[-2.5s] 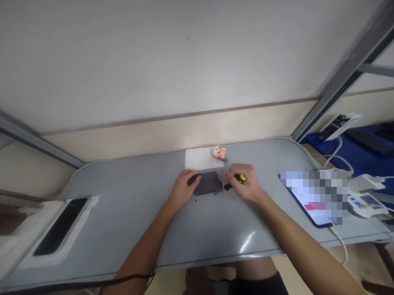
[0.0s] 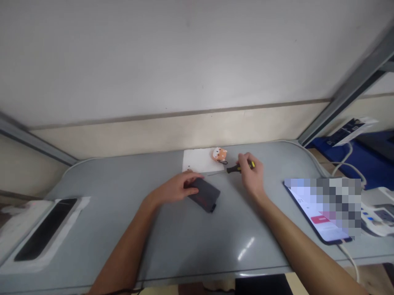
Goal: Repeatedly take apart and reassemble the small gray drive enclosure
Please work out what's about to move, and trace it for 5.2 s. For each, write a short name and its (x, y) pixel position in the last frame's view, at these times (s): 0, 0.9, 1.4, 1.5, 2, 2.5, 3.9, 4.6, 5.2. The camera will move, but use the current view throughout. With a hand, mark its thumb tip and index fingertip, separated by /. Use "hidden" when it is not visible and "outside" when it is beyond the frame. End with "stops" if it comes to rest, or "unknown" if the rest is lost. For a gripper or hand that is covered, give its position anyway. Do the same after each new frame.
black and yellow screwdriver: (236, 169) (227, 180) (235, 173) (241, 168) (236, 167) (238, 163) (248, 178) (258, 177) (240, 184)
gray enclosure cover with red logo: (204, 193) (193, 194) (195, 197) (204, 202) (210, 201) (210, 201) (214, 190) (217, 194) (228, 189)
tiny black screw: hidden hidden (211, 192) (214, 182) (209, 179) hidden (197, 165) stops
left hand: (197, 188)/(204, 179) (197, 177)/(203, 180) (204, 182)/(206, 181) (205, 182)/(207, 181) (211, 181)/(210, 183) (189, 156)/(187, 157) (208, 204)/(210, 185) (209, 210)/(211, 185) (201, 200)/(206, 180)
right hand: (239, 153)/(240, 166) (224, 165)/(229, 178) (234, 158)/(238, 170) (241, 154)/(243, 165) (237, 154)/(238, 164) (242, 152)/(240, 160) (241, 167)/(253, 178) (260, 161)/(260, 177) (238, 168)/(244, 186)

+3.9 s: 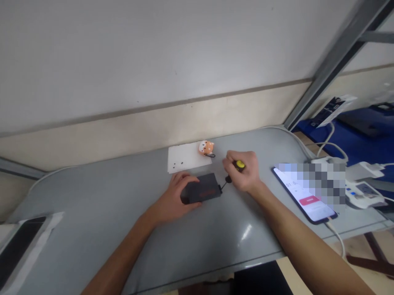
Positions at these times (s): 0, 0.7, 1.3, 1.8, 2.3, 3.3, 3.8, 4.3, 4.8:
black and yellow screwdriver: (233, 172) (243, 170) (226, 179) (232, 176) (231, 173) (222, 170) (221, 173) (222, 176) (220, 177)
gray enclosure cover with red logo: (203, 188) (206, 191) (215, 186) (224, 181) (223, 186) stops
gray enclosure base tray: hidden (184, 197) (185, 194) (188, 193) (192, 191) stops
green circuit board: hidden hidden (192, 190) (199, 189) stops
left hand: (198, 203)/(198, 183) (199, 209)/(199, 183) (189, 201)/(193, 179) (192, 198)/(196, 181) (199, 196)/(199, 188) (200, 158)/(198, 159) (192, 156)/(193, 160) (204, 196)/(203, 178) (203, 195)/(202, 187)
right hand: (226, 161)/(239, 171) (244, 152)/(246, 169) (223, 163)/(230, 181) (226, 160)/(233, 177) (232, 152)/(233, 172) (221, 152)/(222, 168) (217, 159)/(222, 175) (219, 160)/(223, 176) (216, 161)/(222, 178)

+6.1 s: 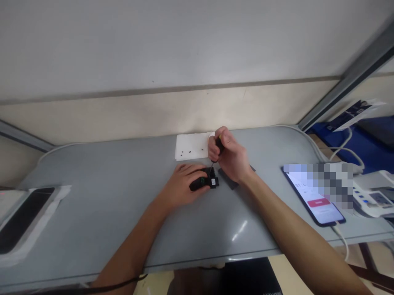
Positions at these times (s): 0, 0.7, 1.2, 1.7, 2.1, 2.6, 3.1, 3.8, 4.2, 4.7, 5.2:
left hand: (208, 185)/(208, 179) (208, 185)/(208, 180) (207, 184)/(208, 179) (208, 184)/(209, 177) (208, 186)/(209, 180) (208, 186)/(208, 181) (208, 186)/(209, 179) (210, 187)/(209, 171) stops
right hand: (221, 130)/(220, 141) (225, 127)/(219, 139) (227, 125)/(219, 139) (227, 126)/(219, 138) (222, 128)/(221, 140) (228, 125)/(219, 142) (228, 126)/(218, 137) (229, 123)/(222, 140) (227, 126)/(220, 143) (227, 128)/(219, 145) (224, 130)/(217, 148)

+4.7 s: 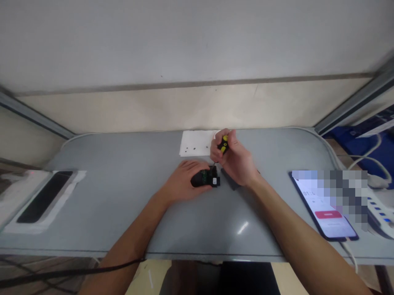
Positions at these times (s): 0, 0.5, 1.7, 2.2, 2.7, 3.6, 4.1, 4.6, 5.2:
right hand: (231, 127)/(222, 145) (228, 129)/(219, 147) (226, 132)/(218, 151) (224, 135)/(216, 154) (227, 134)/(219, 153) (231, 133)/(222, 153) (232, 132)/(223, 152) (229, 133)/(221, 152) (228, 135)/(221, 154)

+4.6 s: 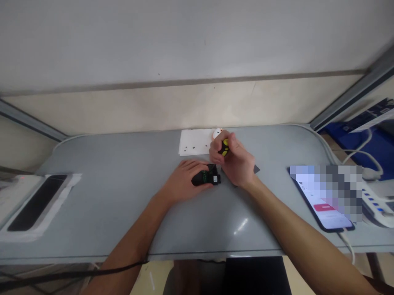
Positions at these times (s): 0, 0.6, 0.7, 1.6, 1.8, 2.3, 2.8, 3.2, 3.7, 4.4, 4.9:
black and yellow screwdriver: (223, 148) (223, 150) (224, 149) (231, 144) (234, 141) (257, 130) (249, 144) (237, 155) (234, 154) (228, 156) (225, 156)
gray enclosure cover with red logo: (239, 175) (239, 175) (239, 175) (239, 175) (239, 175) (239, 175) (239, 175) (232, 168) (229, 166) (224, 167) (220, 167)
gray enclosure base tray: (200, 178) (200, 178) (201, 178) (199, 177) (197, 177) (198, 175) (201, 175) (194, 169) (197, 168) (193, 167) (191, 166)
green circuit board: (209, 175) (209, 176) (210, 176) (209, 175) (208, 176) (205, 174) (207, 174) (201, 168) (210, 199) stops
left hand: (212, 184)/(210, 173) (213, 185)/(211, 173) (212, 185)/(211, 174) (207, 176)/(210, 172) (205, 172)/(207, 174) (209, 147)/(208, 148) (210, 184)/(209, 158) (202, 178)/(203, 158) (213, 213)/(216, 192) (180, 165)/(183, 164) (178, 162)/(182, 162)
right hand: (230, 130)/(222, 150) (229, 132)/(222, 151) (230, 131)/(222, 151) (242, 121)/(229, 145) (248, 117)/(235, 140) (268, 113)/(258, 129) (234, 151)/(229, 143) (230, 167)/(223, 156) (224, 161)/(224, 158) (218, 161)/(220, 159) (216, 161)/(219, 160)

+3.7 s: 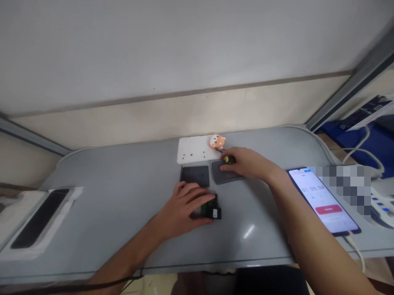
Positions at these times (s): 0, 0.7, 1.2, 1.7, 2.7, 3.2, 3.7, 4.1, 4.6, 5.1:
black and yellow screwdriver: (231, 160) (226, 162) (223, 162) (224, 162) (226, 163) (228, 164) (230, 161) (231, 161) (231, 157) (229, 157)
gray enclosure cover with red logo: (227, 172) (222, 173) (218, 173) (220, 174) (219, 172) stops
left hand: (213, 222)/(214, 200) (178, 174)/(182, 173) (176, 171)/(181, 170) (182, 176)/(188, 175) (176, 172)/(180, 170) (178, 171)/(180, 172) (193, 182)/(194, 185) (194, 182)/(191, 189) (178, 172)/(177, 178) (179, 172)/(179, 169)
right hand: (221, 167)/(222, 164) (216, 168)/(218, 166) (213, 168)/(217, 166) (215, 168)/(218, 166) (218, 162)/(217, 163) (219, 163)/(219, 163) (219, 162)/(218, 162) (219, 162)/(219, 161) (222, 158)/(222, 159) (221, 154)/(222, 156)

